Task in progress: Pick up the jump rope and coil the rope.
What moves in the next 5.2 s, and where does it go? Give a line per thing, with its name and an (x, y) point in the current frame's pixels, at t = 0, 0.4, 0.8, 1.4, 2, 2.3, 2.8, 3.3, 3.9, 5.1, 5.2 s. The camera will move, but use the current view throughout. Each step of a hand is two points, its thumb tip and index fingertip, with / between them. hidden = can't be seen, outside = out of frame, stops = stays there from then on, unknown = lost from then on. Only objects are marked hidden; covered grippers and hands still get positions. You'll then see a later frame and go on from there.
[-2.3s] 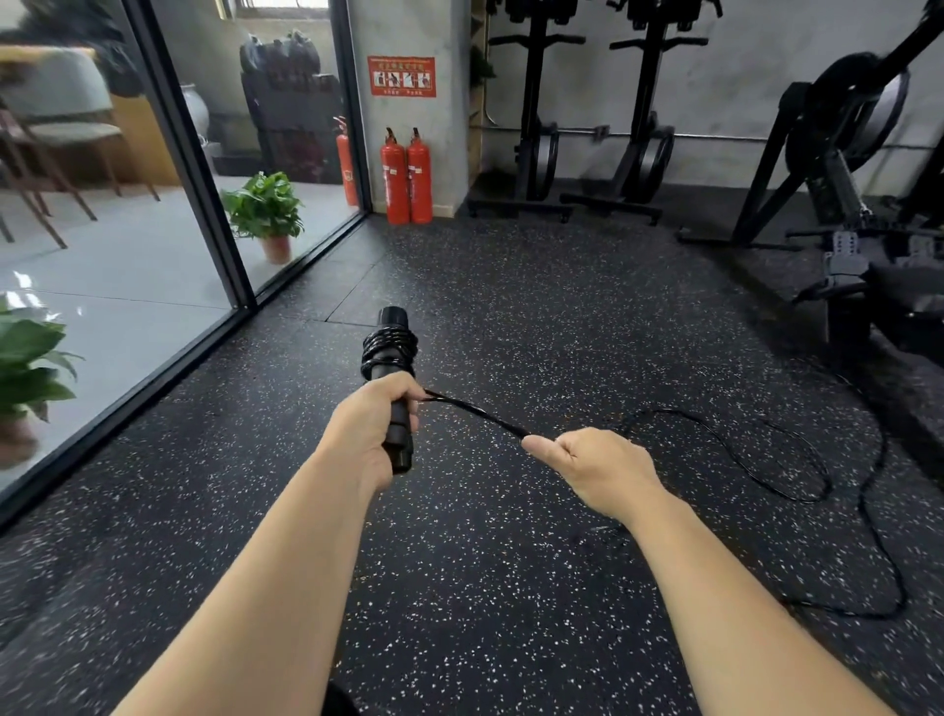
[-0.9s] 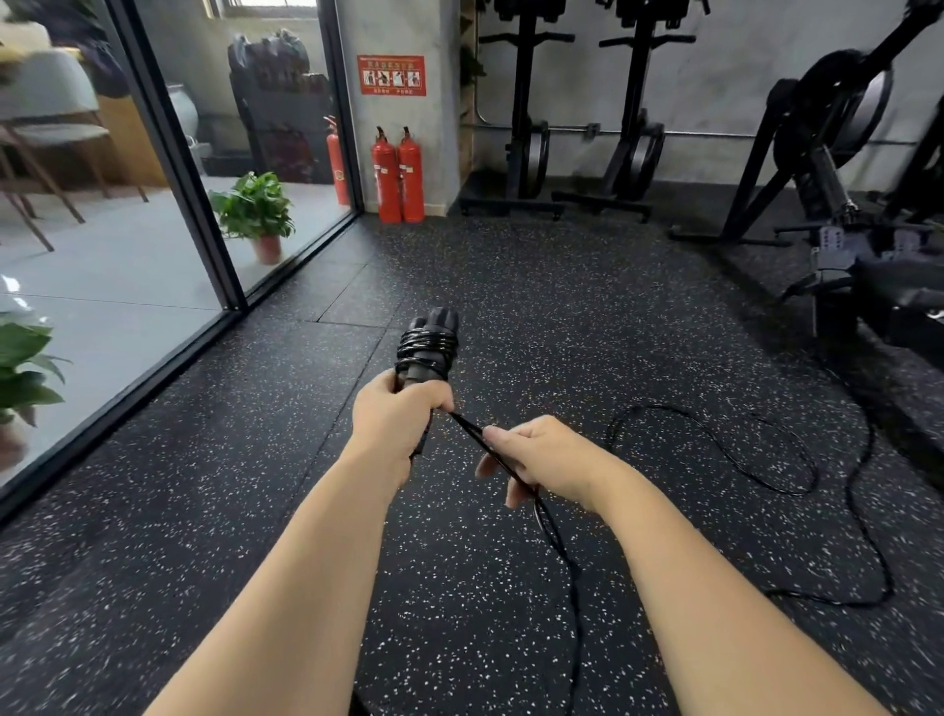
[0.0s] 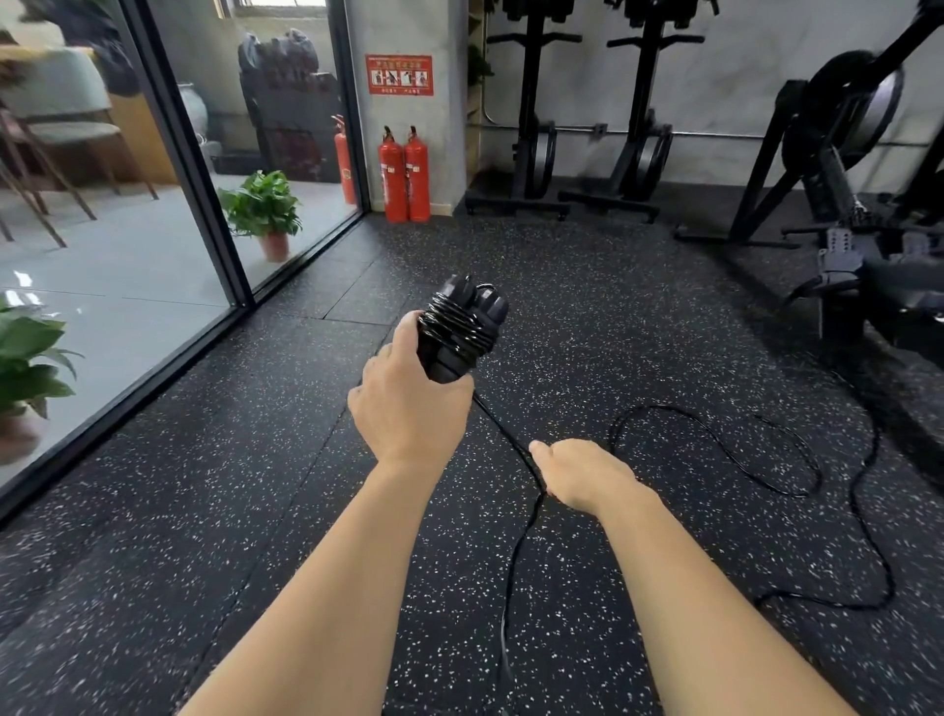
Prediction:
black jump rope with foam handles: (454, 343) (463, 338) (490, 348) (435, 352) (448, 382) (519, 449) (572, 476) (501, 376) (482, 396) (603, 464) (596, 434)
left hand: (456, 362)/(423, 309) (475, 375)/(455, 321) (503, 400)/(494, 380) (452, 397)/(439, 366) (444, 403)/(410, 386) (503, 446)/(502, 419) (551, 496)/(543, 471) (501, 415)/(477, 375) (469, 418)/(454, 395) (592, 487)/(612, 431) (591, 467)/(597, 417)
right hand: (541, 437)/(548, 475) (549, 434)/(535, 467) (500, 381)/(474, 371) (514, 405)/(515, 445) (474, 392)/(511, 434) (499, 370)/(536, 403) (543, 403)/(565, 445) (522, 403)/(534, 468) (468, 406)/(505, 428) (564, 442)/(564, 462) (581, 420)/(576, 440)

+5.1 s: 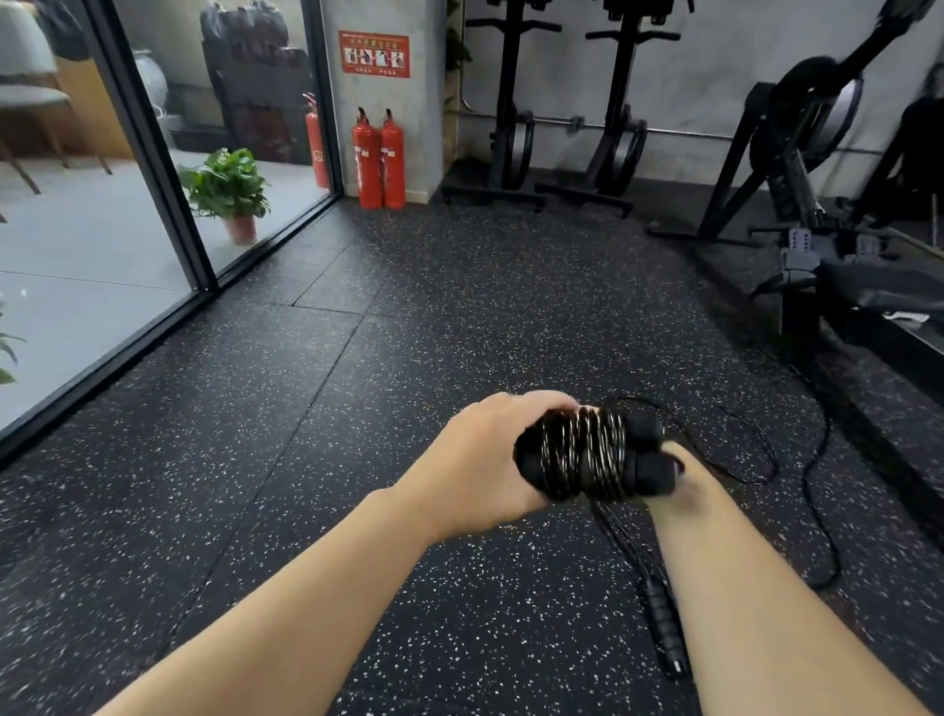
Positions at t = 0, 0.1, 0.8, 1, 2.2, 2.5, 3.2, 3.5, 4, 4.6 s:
black jump rope with foam handles: (575, 453) (569, 423) (505, 370) (497, 366) (494, 376) (495, 372) (455, 348) (452, 346) (438, 342) (461, 334)
left hand: (564, 475)/(584, 420) (563, 456)/(570, 406) (504, 442)/(483, 418) (486, 442)/(468, 426) (498, 397)/(475, 351) (509, 407)/(481, 342) (486, 371)/(502, 365) (477, 370)/(465, 362) (466, 365)/(425, 319) (465, 362)/(457, 316)
right hand: (537, 431)/(536, 452) (553, 409)/(549, 429) (485, 388)/(474, 406) (475, 385)/(468, 410) (492, 368)/(506, 357) (501, 362)/(511, 351) (486, 352)/(490, 344) (487, 355)/(488, 364) (478, 365)/(451, 376) (483, 361)/(473, 369)

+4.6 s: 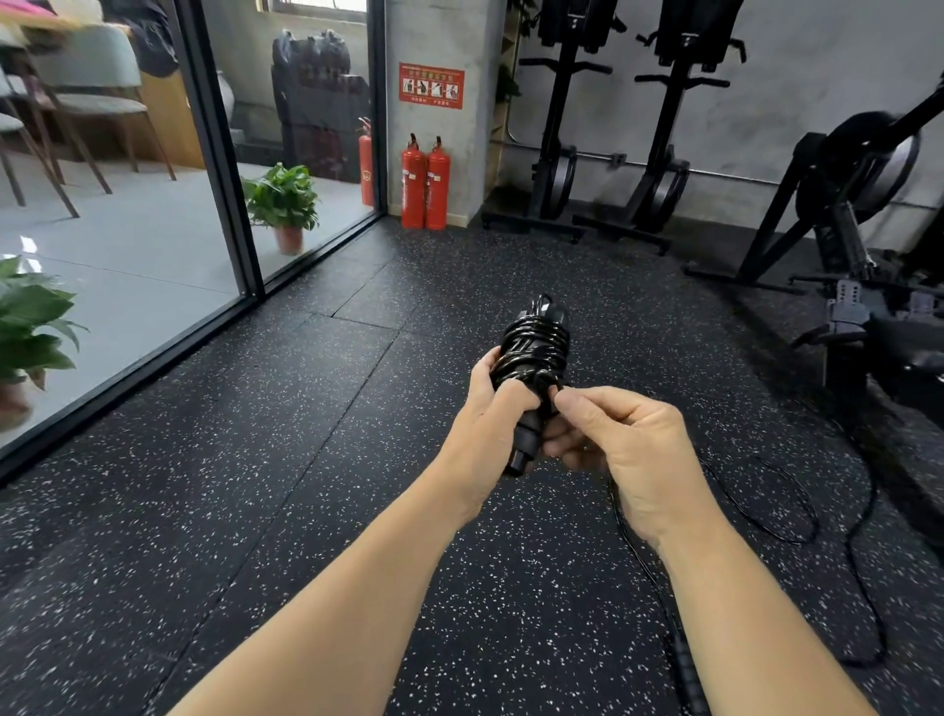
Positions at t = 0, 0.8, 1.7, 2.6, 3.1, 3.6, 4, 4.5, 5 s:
black jump rope with foam handles: (533, 369) (564, 377) (545, 375) (548, 391) (554, 418) (530, 429) (535, 426) (558, 442) (572, 420)
left hand: (536, 398)/(523, 349) (559, 393)/(563, 365) (536, 405)/(555, 368) (549, 417)/(538, 368) (578, 474)/(564, 390) (543, 470)/(549, 416) (532, 460)/(539, 424) (552, 455)/(560, 462) (593, 467)/(556, 402)
right hand: (555, 399)/(545, 406) (550, 400)/(570, 424) (535, 402)/(547, 421) (585, 393)/(564, 382) (573, 423)/(558, 425) (566, 446)/(561, 458) (562, 429)/(553, 430) (573, 412)/(573, 416) (621, 402)/(618, 431)

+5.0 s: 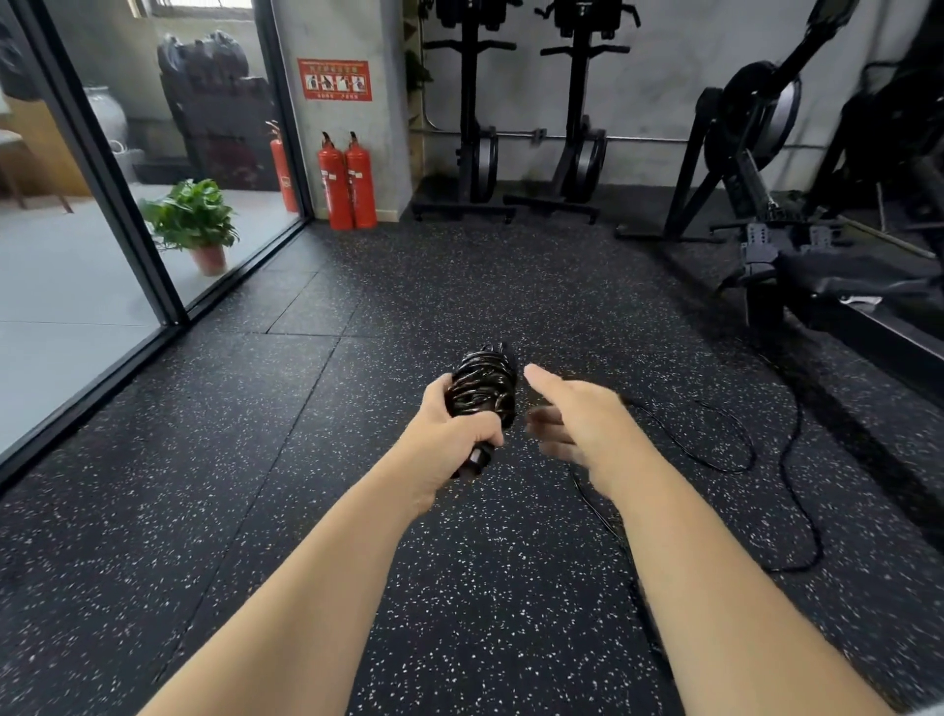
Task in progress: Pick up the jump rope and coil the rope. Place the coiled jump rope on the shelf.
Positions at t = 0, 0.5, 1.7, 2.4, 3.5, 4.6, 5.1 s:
black jump rope with foam handles: (482, 396) (562, 424) outside outside outside outside outside
left hand: (504, 438)/(469, 381) (610, 490)/(519, 388) outside outside outside unknown
right hand: (522, 370)/(526, 399) (549, 420)/(553, 431) outside outside outside unknown

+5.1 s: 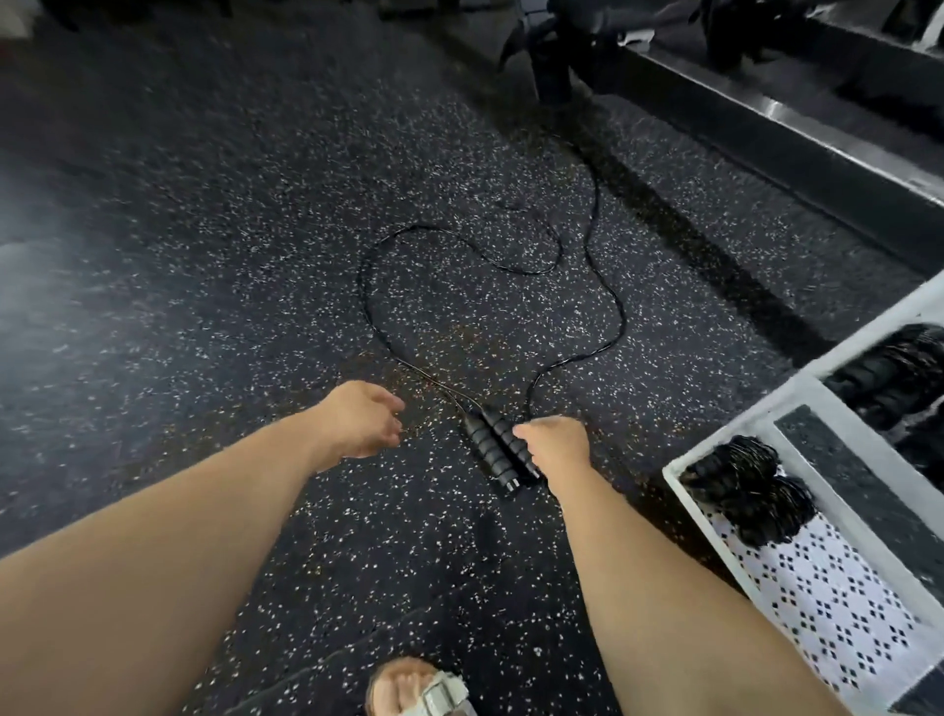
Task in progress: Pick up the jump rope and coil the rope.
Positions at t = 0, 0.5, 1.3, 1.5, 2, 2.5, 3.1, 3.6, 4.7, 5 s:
black jump rope with foam handles: (499, 446) (487, 432) (275, 451) (157, 486) outside hidden hidden hidden hidden hidden
left hand: (387, 431)/(400, 416) (356, 463)/(368, 448) (190, 410)/(206, 450) outside/(156, 434) outside/(8, 425) unknown
right hand: (512, 432)/(523, 442) (480, 453)/(511, 419) (227, 458)/(253, 446) (27, 509)/(81, 485) outside unknown

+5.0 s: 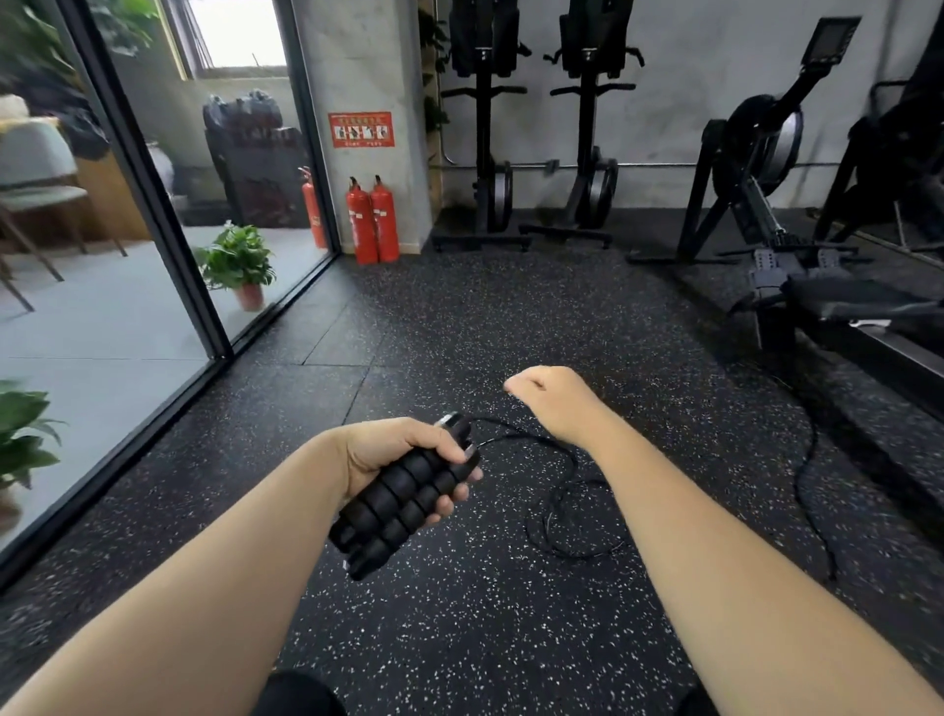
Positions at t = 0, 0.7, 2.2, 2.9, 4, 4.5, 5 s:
black jump rope with foam handles: (406, 495) (455, 505) (470, 466) (493, 466) (508, 489) (463, 461) (408, 474)
left hand: (467, 471)/(479, 483) (502, 471)/(529, 479) (497, 443)/(518, 455) (518, 486)/(510, 451) (473, 500)/(507, 456) (444, 471)/(454, 434) (436, 476)/(420, 462)
right hand: (514, 381)/(515, 401) (523, 377)/(555, 413) (566, 405)/(564, 438) (519, 454)/(512, 473) (496, 402)/(525, 444) (514, 383)/(544, 428) (505, 445)/(528, 468)

